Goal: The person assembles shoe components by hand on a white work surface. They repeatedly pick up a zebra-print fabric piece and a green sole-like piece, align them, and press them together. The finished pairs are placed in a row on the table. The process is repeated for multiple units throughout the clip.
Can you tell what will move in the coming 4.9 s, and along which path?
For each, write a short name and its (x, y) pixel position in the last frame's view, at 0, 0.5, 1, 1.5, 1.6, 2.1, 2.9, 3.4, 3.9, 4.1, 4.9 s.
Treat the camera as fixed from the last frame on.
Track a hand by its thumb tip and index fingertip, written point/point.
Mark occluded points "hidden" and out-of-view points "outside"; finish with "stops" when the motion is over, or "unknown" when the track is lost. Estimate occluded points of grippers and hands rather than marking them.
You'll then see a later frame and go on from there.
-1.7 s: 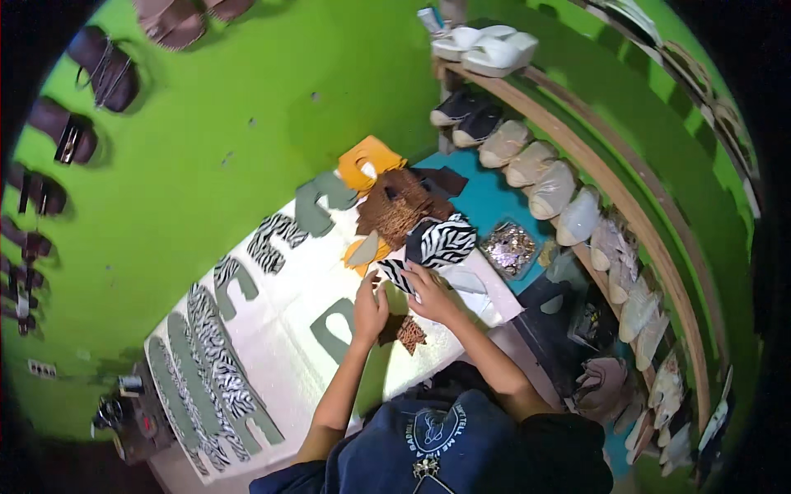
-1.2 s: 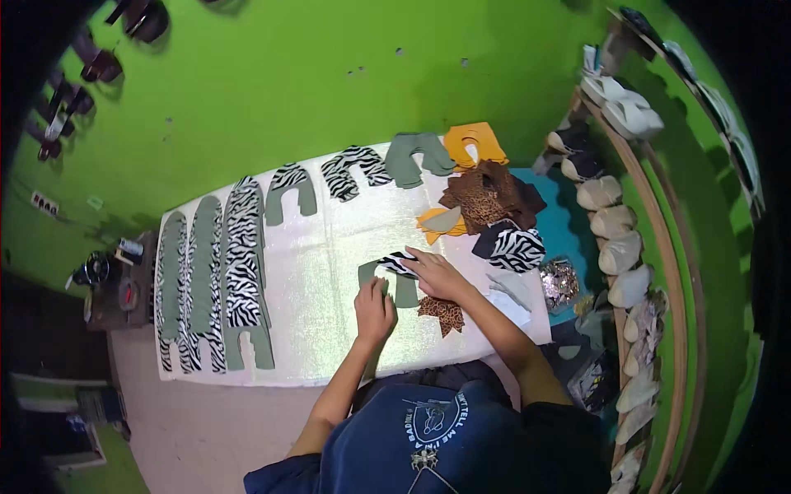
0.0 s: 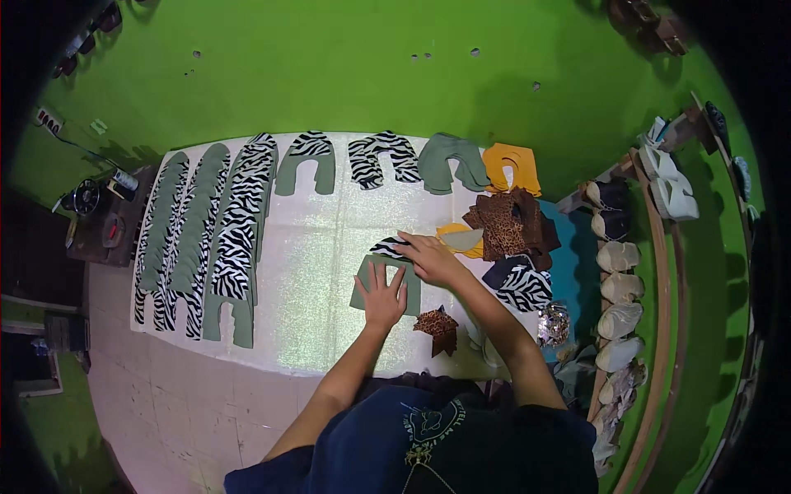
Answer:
right hand: (417, 264)/(398, 246) (411, 267)/(394, 250) (406, 265)/(390, 247) (408, 265)/(390, 248) (409, 265)/(391, 248) (408, 265)/(390, 250) (404, 266)/(389, 253) (391, 287)/(391, 262) (374, 282)/(388, 256) (376, 281)/(390, 256) (374, 280)/(386, 249)

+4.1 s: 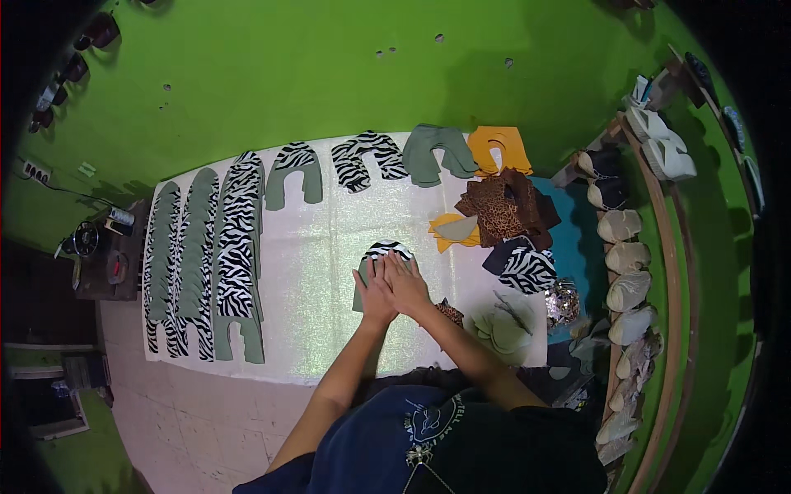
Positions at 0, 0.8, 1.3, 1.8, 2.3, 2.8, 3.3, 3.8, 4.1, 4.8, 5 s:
left hand: (405, 287)/(388, 256) (395, 282)/(384, 252) (395, 280)/(384, 250) (393, 277)/(387, 249) (398, 280)/(385, 246) (391, 276)/(374, 246) (388, 273)/(367, 247) (381, 271)/(362, 248) (378, 267)/(360, 248) (369, 255)/(356, 248) (365, 256)/(355, 255)
right hand: (377, 282)/(387, 255) (373, 281)/(382, 248) (375, 278)/(387, 247) (373, 280)/(395, 253) (374, 273)/(383, 242) (376, 275)/(388, 246) (381, 273)/(397, 247) (388, 277)/(405, 252) (390, 278)/(404, 253) (404, 257)/(410, 245) (400, 259)/(407, 255)

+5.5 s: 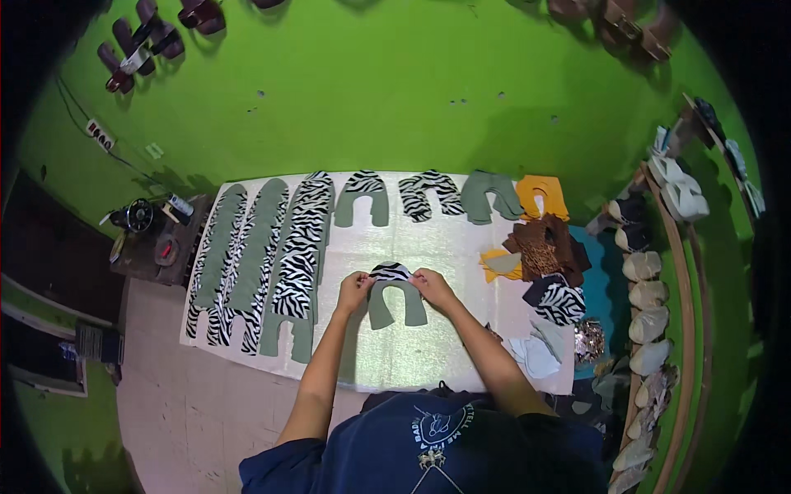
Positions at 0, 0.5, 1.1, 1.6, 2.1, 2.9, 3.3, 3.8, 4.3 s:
zebra-print fabric toe piece: (391, 272) (364, 229) (365, 202) (367, 197) stops
green U-shaped shoe upper: (394, 294) (366, 251) (364, 223) (365, 219) stops
left hand: (374, 278)/(370, 279) (350, 236)/(345, 239) (353, 207)/(348, 209) (352, 202)/(348, 206) (352, 201)/(346, 203) (347, 219)/(347, 211) stops
right hand: (409, 279)/(412, 281) (384, 238)/(388, 243) (382, 210)/(386, 213) (383, 204)/(384, 204) (387, 203)/(387, 200) (380, 218)/(380, 210) (382, 215)/(381, 205) (380, 224)/(384, 204) (382, 227)/(384, 207)

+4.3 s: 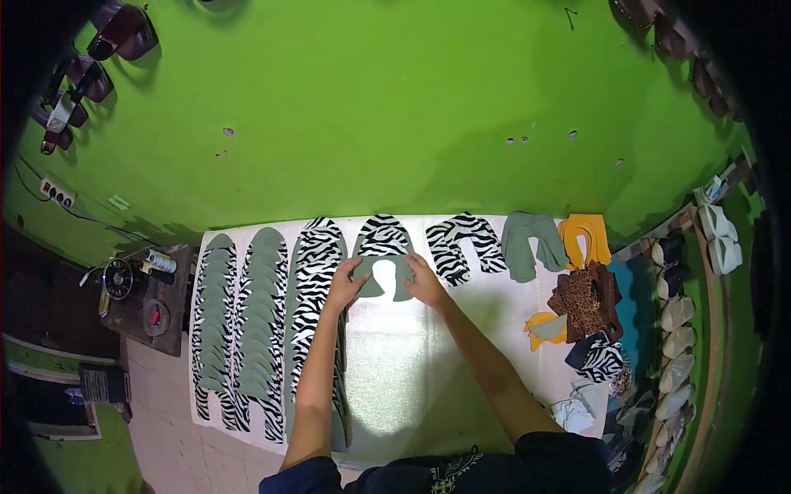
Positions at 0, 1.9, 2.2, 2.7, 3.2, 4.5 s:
left hand: (367, 276)/(360, 259) (403, 284)/(397, 260) (465, 296)/(460, 273) (498, 269)/(502, 251) (497, 268)/(500, 224) (492, 267)/(491, 229)
right hand: (404, 280)/(405, 255) (414, 305)/(412, 284) (469, 309)/(469, 289) (528, 284)/(522, 271) (536, 246)/(529, 229) (530, 242)/(526, 226)

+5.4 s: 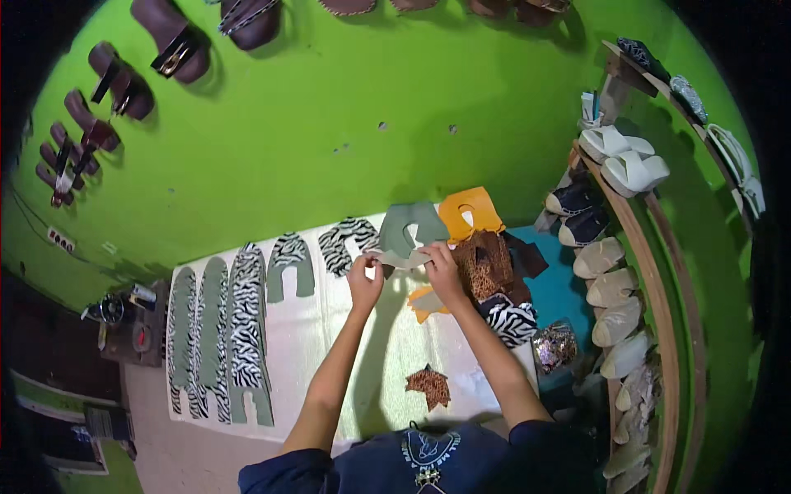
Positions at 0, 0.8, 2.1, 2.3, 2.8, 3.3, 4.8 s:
green U-shaped shoe upper: (397, 258) (375, 363) (368, 364) stops
left hand: (379, 263)/(377, 256) (356, 372)/(356, 371) (415, 373)/(415, 356) (444, 367)/(448, 351) (482, 353)/(493, 338) (498, 339)/(497, 326) (485, 344)/(508, 321)
right hand: (430, 261)/(424, 250) (395, 356)/(403, 338) (423, 373)/(425, 357) (456, 368)/(462, 352) (507, 354)/(514, 344) (507, 340)/(533, 329) (499, 360)/(504, 356)

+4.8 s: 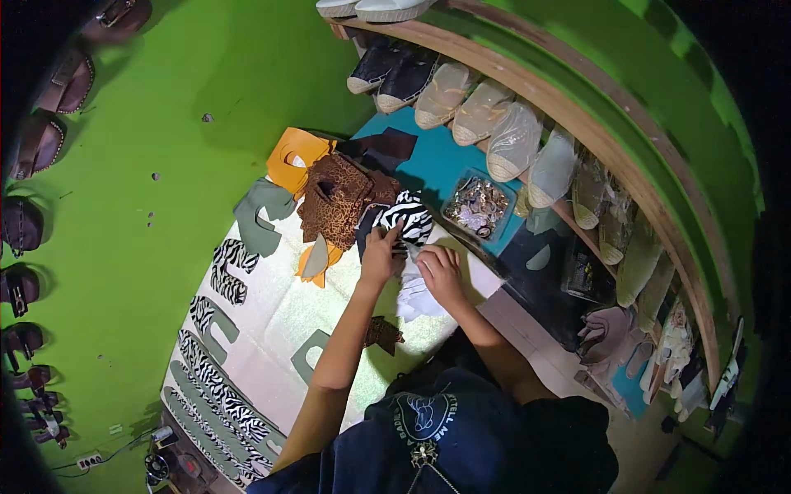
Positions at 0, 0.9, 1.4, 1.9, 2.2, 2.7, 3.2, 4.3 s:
zebra-print fabric toe piece: (398, 246) (378, 283) (325, 325) (306, 329) stops
left hand: (399, 257)/(401, 221) (379, 289)/(377, 270) (323, 331)/(317, 327) (298, 341)/(298, 339) stops
right hand: (418, 265)/(420, 258) (390, 289)/(387, 282) (345, 320)/(339, 308) (315, 322)/(313, 314) stops

